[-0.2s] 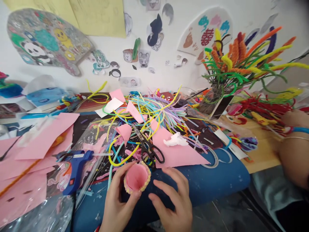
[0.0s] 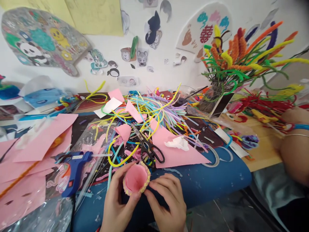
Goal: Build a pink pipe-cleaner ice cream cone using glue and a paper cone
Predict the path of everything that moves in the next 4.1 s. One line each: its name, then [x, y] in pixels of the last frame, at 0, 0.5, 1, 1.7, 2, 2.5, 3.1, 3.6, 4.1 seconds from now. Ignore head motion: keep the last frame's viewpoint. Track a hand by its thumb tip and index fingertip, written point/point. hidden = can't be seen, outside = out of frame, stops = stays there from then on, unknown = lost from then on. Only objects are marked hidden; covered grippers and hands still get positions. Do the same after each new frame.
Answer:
pink paper cone wrapped in pipe cleaners: [136, 179] [136, 178] [137, 182] [138, 184] [139, 187] [138, 189] [140, 190] [141, 192] [143, 194]
left hand: [137, 182]/[130, 166] [138, 184]/[130, 166] [139, 189]/[130, 168] [140, 191]/[130, 169] [143, 201]/[129, 173] [144, 202]/[131, 173] [146, 212]/[131, 176] [147, 219]/[135, 175] [140, 211]/[132, 176]
right hand: [150, 186]/[149, 185] [212, 177]/[203, 182] [196, 178]/[199, 179] [174, 177]/[172, 196] [170, 176]/[163, 166] [148, 208]/[143, 210] [161, 201]/[159, 168] [152, 205]/[151, 171] [154, 203]/[152, 172]

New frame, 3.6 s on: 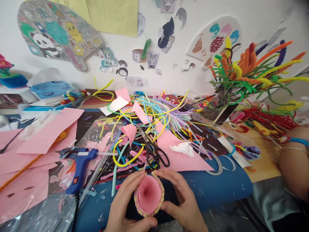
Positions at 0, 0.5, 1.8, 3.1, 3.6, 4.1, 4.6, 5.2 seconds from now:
pink paper cone wrapped in pipe cleaners: [149, 195] [151, 197] [155, 203] [154, 206] [155, 207] [155, 211] [155, 209] [155, 208]
left hand: [155, 224]/[143, 177] [146, 214]/[141, 177] outside/[128, 172] outside/[132, 172] outside/[132, 173] outside/[134, 177] outside/[133, 175] outside/[134, 176]
right hand: [161, 209]/[158, 174] [162, 207]/[160, 176] [168, 224]/[166, 173] [168, 226]/[168, 170] [186, 179]/[192, 180] [157, 191]/[150, 191] [193, 152]/[189, 162] [183, 175]/[181, 176]

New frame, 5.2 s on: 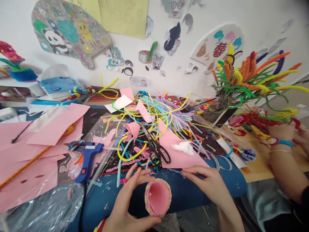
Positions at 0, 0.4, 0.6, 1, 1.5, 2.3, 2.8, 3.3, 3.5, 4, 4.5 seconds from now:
pink paper cone wrapped in pipe cleaners: [158, 197] [158, 198] [158, 197] [158, 197] [157, 200] [157, 203] [157, 202] [156, 203] [157, 204] [159, 200] [158, 199]
left hand: [158, 219]/[139, 168] [158, 220]/[139, 168] [158, 218]/[139, 167] [158, 218]/[139, 168] [158, 214]/[140, 169] [158, 220]/[134, 174] [159, 220]/[132, 170] [159, 220]/[137, 170] [160, 221]/[136, 169] [161, 221]/[137, 166] [160, 218]/[137, 165]
right hand: [184, 171]/[181, 172] [188, 166]/[182, 164] [198, 187]/[187, 160] unknown

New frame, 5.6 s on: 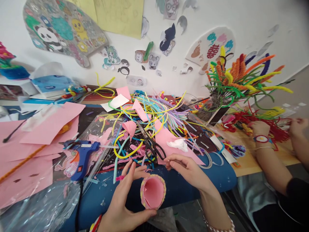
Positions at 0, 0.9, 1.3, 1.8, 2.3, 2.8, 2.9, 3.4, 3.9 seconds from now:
left hand: [154, 209]/[134, 162] [153, 210]/[135, 166] [153, 210]/[138, 167] [153, 210]/[137, 167] [151, 206]/[135, 167] [151, 207]/[134, 167] [150, 207]/[134, 168] [151, 207]/[136, 169] [152, 206]/[137, 169]
right hand: [168, 161]/[165, 163] [165, 162]/[167, 167] [166, 159]/[171, 166] [170, 157]/[172, 168] [172, 161]/[166, 167] [173, 166]/[168, 153] [174, 163]/[165, 159] [165, 166]/[169, 170] [165, 164]/[166, 174]

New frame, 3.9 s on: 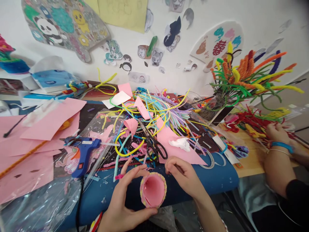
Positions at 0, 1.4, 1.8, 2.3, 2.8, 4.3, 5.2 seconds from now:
pink paper cone wrapped in pipe cleaners: [154, 190] [153, 191] [153, 190] [154, 191] [153, 191] [152, 190] [150, 184]
left hand: [153, 205]/[139, 167] [152, 207]/[138, 169] [152, 207]/[138, 169] [154, 210]/[142, 169] [154, 212]/[145, 173] [151, 204]/[139, 169] [151, 199]/[139, 167]
right hand: [167, 163]/[168, 174] [162, 172]/[164, 154] [166, 171]/[165, 164] [157, 171]/[153, 173] [148, 170]/[146, 173] [176, 161]/[173, 155] [160, 190]/[158, 168]

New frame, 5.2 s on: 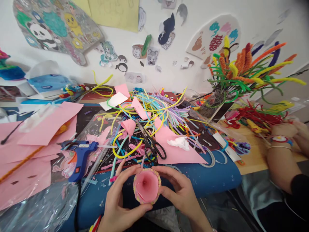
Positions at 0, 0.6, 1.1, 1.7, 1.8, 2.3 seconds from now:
pink paper cone wrapped in pipe cleaners: [147, 186] [149, 189] [154, 186] stops
left hand: [148, 202]/[136, 169] [151, 211]/[136, 168] [152, 201]/[138, 167] [154, 205]/[146, 171] [154, 206]/[146, 171] [154, 213]/[148, 170]
right hand: [157, 192]/[155, 169] [155, 217]/[149, 168] [154, 215]/[156, 171] [151, 212]/[152, 165] [150, 212]/[151, 166] [149, 220]/[151, 167]

